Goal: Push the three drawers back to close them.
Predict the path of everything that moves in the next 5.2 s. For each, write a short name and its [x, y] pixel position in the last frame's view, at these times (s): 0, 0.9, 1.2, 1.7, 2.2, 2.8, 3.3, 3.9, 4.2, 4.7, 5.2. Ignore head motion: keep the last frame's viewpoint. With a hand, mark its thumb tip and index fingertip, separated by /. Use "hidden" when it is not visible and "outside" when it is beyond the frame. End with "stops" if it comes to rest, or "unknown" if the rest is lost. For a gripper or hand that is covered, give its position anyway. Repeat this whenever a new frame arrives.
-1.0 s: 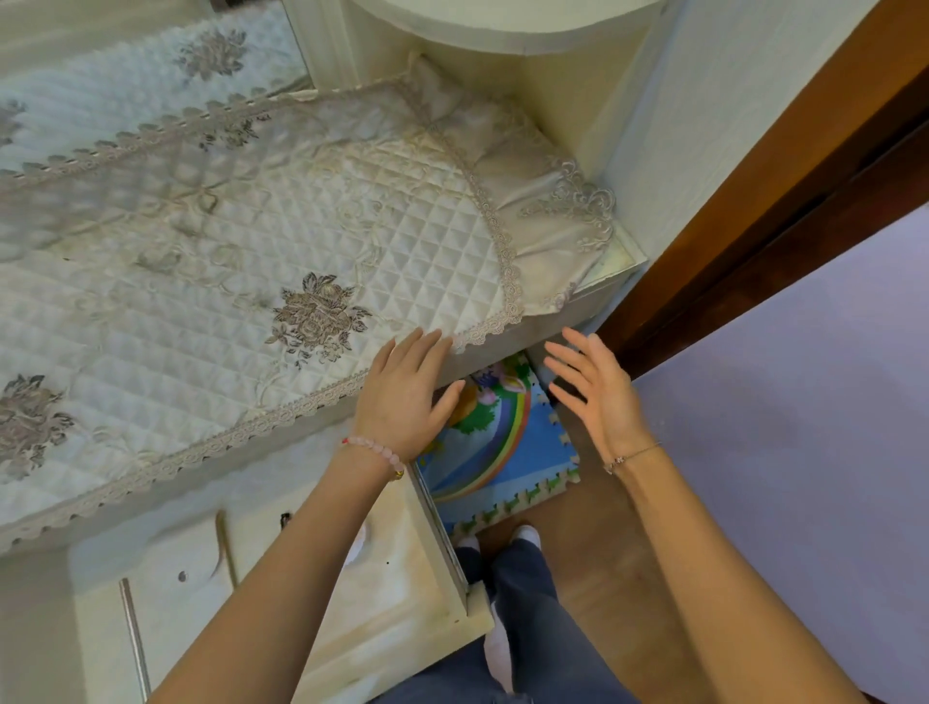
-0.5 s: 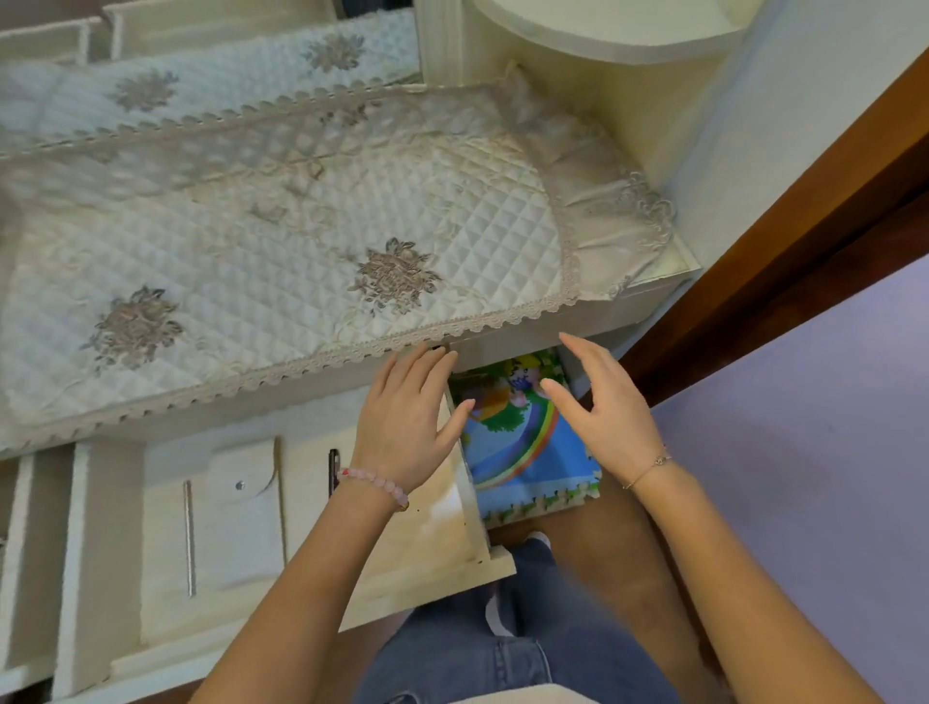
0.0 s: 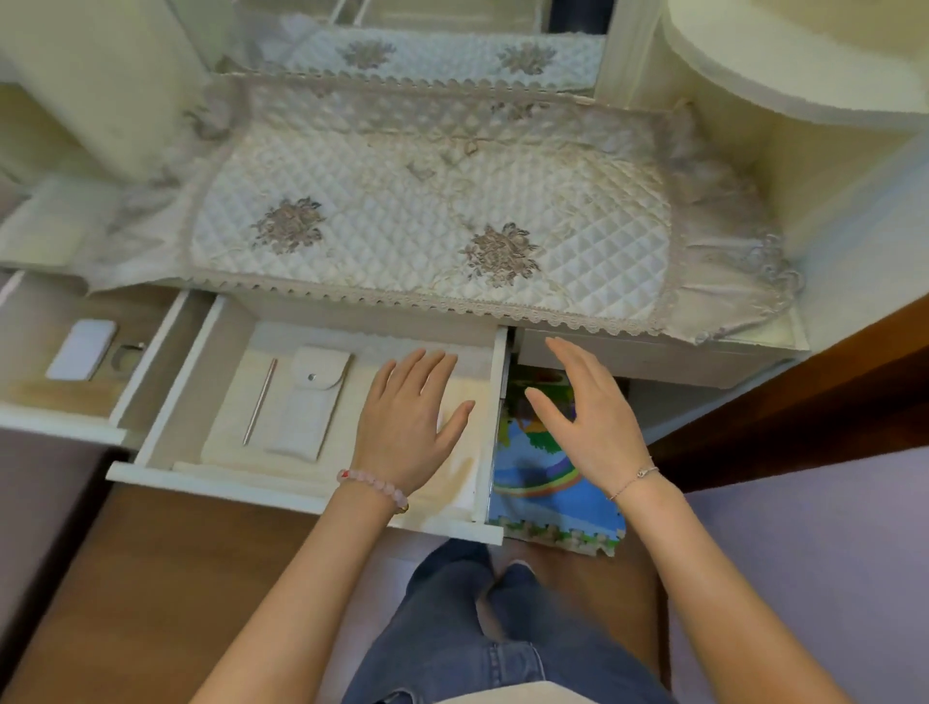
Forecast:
wide white drawer with pouch and pens: [327, 421] [327, 421] [327, 421] [327, 421] [327, 421] [342, 398] [368, 366] [382, 336] [416, 329] stops
left hand: [466, 400]/[447, 360] [286, 454]/[268, 419] [250, 431]/[237, 394] [279, 397]/[268, 366] [228, 496]/[192, 507] [303, 447]/[266, 446] [334, 370]/[299, 374] [360, 303]/[324, 321] [351, 335]/[323, 326] [258, 366]/[233, 341] [123, 454]/[87, 435]
right hand: [528, 385]/[546, 332] [352, 421]/[359, 368] [316, 411]/[331, 363] [337, 375]/[349, 332] [345, 382]/[353, 343] [380, 358]/[388, 324] [410, 301]/[417, 266] [412, 300]/[415, 263] [410, 298]/[415, 262] [350, 311]/[354, 272] [236, 379]/[227, 332]

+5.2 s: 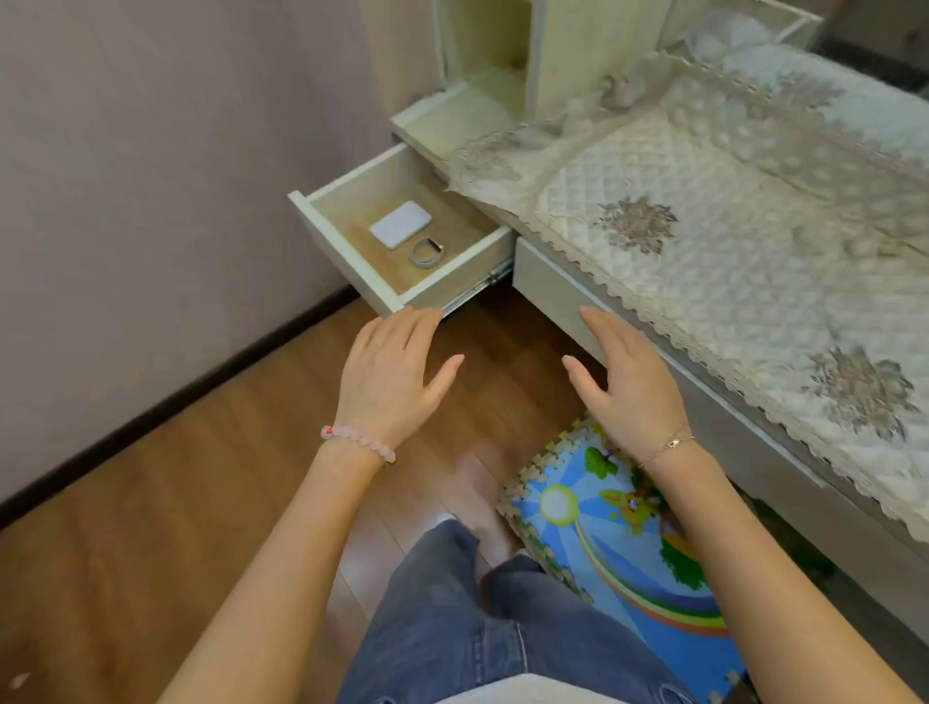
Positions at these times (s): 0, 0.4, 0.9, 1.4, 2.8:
left hand: [453, 355]/[434, 319] [344, 331]/[324, 294] [258, 276]/[256, 244] [331, 235]/[328, 214] [330, 209]/[368, 250]
right hand: [566, 354]/[581, 307] [448, 329]/[460, 281] [352, 278]/[375, 240] [402, 234]/[424, 205] [470, 182]/[491, 163]

